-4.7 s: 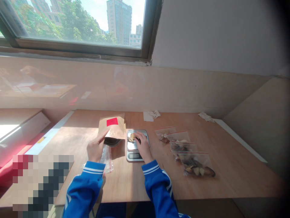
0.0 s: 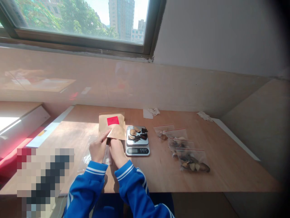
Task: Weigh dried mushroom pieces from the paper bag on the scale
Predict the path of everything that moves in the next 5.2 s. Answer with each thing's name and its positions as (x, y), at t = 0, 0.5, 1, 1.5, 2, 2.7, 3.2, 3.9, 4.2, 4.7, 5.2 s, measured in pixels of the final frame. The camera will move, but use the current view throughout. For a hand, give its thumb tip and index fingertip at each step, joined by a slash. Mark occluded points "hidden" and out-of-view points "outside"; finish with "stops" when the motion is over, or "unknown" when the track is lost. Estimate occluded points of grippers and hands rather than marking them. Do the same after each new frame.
tan dried mushroom piece: hidden hidden (122, 152) (138, 138) (141, 139) (132, 140) stops

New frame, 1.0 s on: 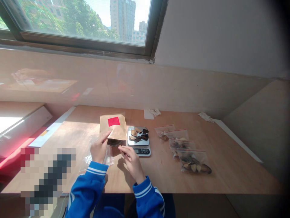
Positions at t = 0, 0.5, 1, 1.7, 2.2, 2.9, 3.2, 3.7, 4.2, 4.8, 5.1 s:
tan dried mushroom piece: (123, 153) (139, 139) (142, 139) (133, 140) stops
right hand: (124, 153)/(119, 147) (144, 141)/(137, 137) (149, 146)/(150, 143) (138, 143)/(135, 141) (144, 142)/(141, 139) (111, 149)/(111, 138) (111, 148)/(109, 141) (116, 145)/(114, 139) (115, 147)/(112, 139) (144, 146)/(140, 143) (151, 144)/(145, 140)

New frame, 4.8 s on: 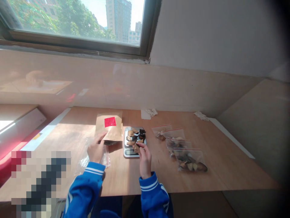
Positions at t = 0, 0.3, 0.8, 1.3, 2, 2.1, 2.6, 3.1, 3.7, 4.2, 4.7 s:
brown paper bag with red label: (109, 127) (110, 127) (110, 128) (110, 128) (110, 127) (110, 128) (110, 127) (111, 120) stops
brown and black dried mushroom piece: (140, 141) (140, 141) (157, 147) (156, 145) stops
brown dried mushroom piece: (136, 148) (140, 149) (147, 149) (153, 150) (139, 142) stops
empty clear zip bag: (103, 157) (103, 157) (103, 157) (103, 157) (103, 157) (103, 157) (103, 157) (103, 157) (101, 155) (112, 160) (122, 151)
left hand: (103, 140)/(106, 134) (104, 143)/(108, 137) (103, 143)/(107, 137) (104, 142)/(107, 137) (103, 143)/(107, 137) (103, 143)/(108, 137) (104, 142)/(108, 135) (103, 138)/(104, 130) (108, 154)/(107, 146) (112, 158)/(114, 146) (123, 159)/(122, 145)
right hand: (141, 148)/(137, 144) (148, 145)/(142, 140) (166, 149)/(163, 143) (155, 147)/(153, 144) (143, 144)/(139, 144) (143, 146)/(139, 144) (158, 150)/(155, 143) (157, 151)/(155, 143) (156, 151)/(155, 143) (132, 159)/(128, 153) (126, 152)/(124, 150)

